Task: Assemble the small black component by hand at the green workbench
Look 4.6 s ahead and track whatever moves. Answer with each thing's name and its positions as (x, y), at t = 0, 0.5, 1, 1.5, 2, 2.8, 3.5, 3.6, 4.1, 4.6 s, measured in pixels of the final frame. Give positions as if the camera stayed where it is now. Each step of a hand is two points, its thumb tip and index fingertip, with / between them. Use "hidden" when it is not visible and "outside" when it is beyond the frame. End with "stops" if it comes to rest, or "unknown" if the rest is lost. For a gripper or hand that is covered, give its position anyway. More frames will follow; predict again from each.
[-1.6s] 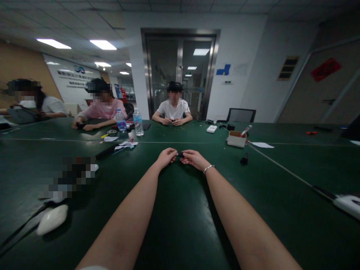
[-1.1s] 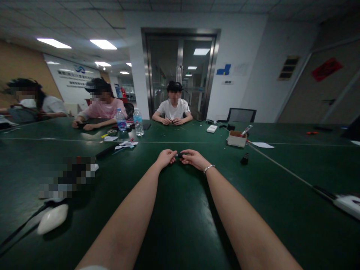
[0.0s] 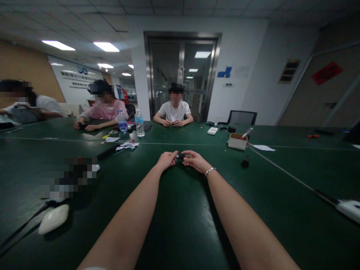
left hand: (178, 151)/(176, 160) (178, 150)/(175, 161) (180, 154)/(178, 158) (179, 157)/(179, 155) (178, 153)/(178, 159) (172, 148)/(171, 157) (179, 152)/(180, 153) (178, 153)/(180, 151) (178, 152)/(177, 159) (171, 148)/(173, 159)
right hand: (183, 159)/(182, 153) (184, 158)/(182, 152) (184, 154)/(183, 156) (184, 155)/(183, 156) (182, 156)/(181, 154) (180, 157)/(175, 151) (185, 151)/(185, 157) (185, 151)/(185, 157) (183, 157)/(181, 153) (179, 157)/(176, 151)

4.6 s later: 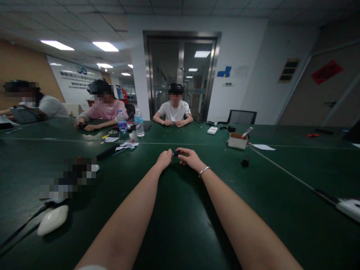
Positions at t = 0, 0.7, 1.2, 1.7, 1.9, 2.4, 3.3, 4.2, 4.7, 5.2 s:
small black component: (176, 154) (182, 155) (180, 156) (181, 155) (181, 155) (181, 158) stops
left hand: (171, 148)/(173, 159) (178, 154)/(178, 152) (177, 151)/(174, 161) (179, 152)/(178, 152) (178, 153)/(178, 152) (180, 153)/(177, 154) (178, 153)/(176, 155) (176, 152)/(179, 149) (179, 154)/(177, 155) (177, 152)/(174, 160)
right hand: (179, 157)/(176, 151) (184, 154)/(181, 155) (182, 158)/(180, 154) (183, 155)/(181, 154) (183, 155)/(182, 154) (178, 162)/(181, 157) stops

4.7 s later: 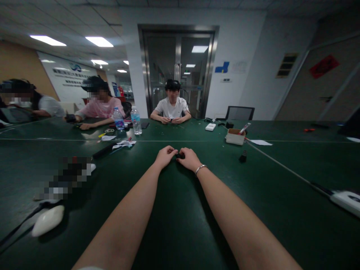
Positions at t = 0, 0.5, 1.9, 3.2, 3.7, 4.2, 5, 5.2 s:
small black component: (180, 155) (178, 156) hidden (115, 158) stops
small black component: (242, 158) (242, 158) (230, 157) (185, 152) (180, 155) stops
right hand: (177, 160)/(180, 157) (177, 160)/(178, 156) (225, 154)/(228, 149) (178, 155)/(178, 153) (181, 154)/(182, 152) stops

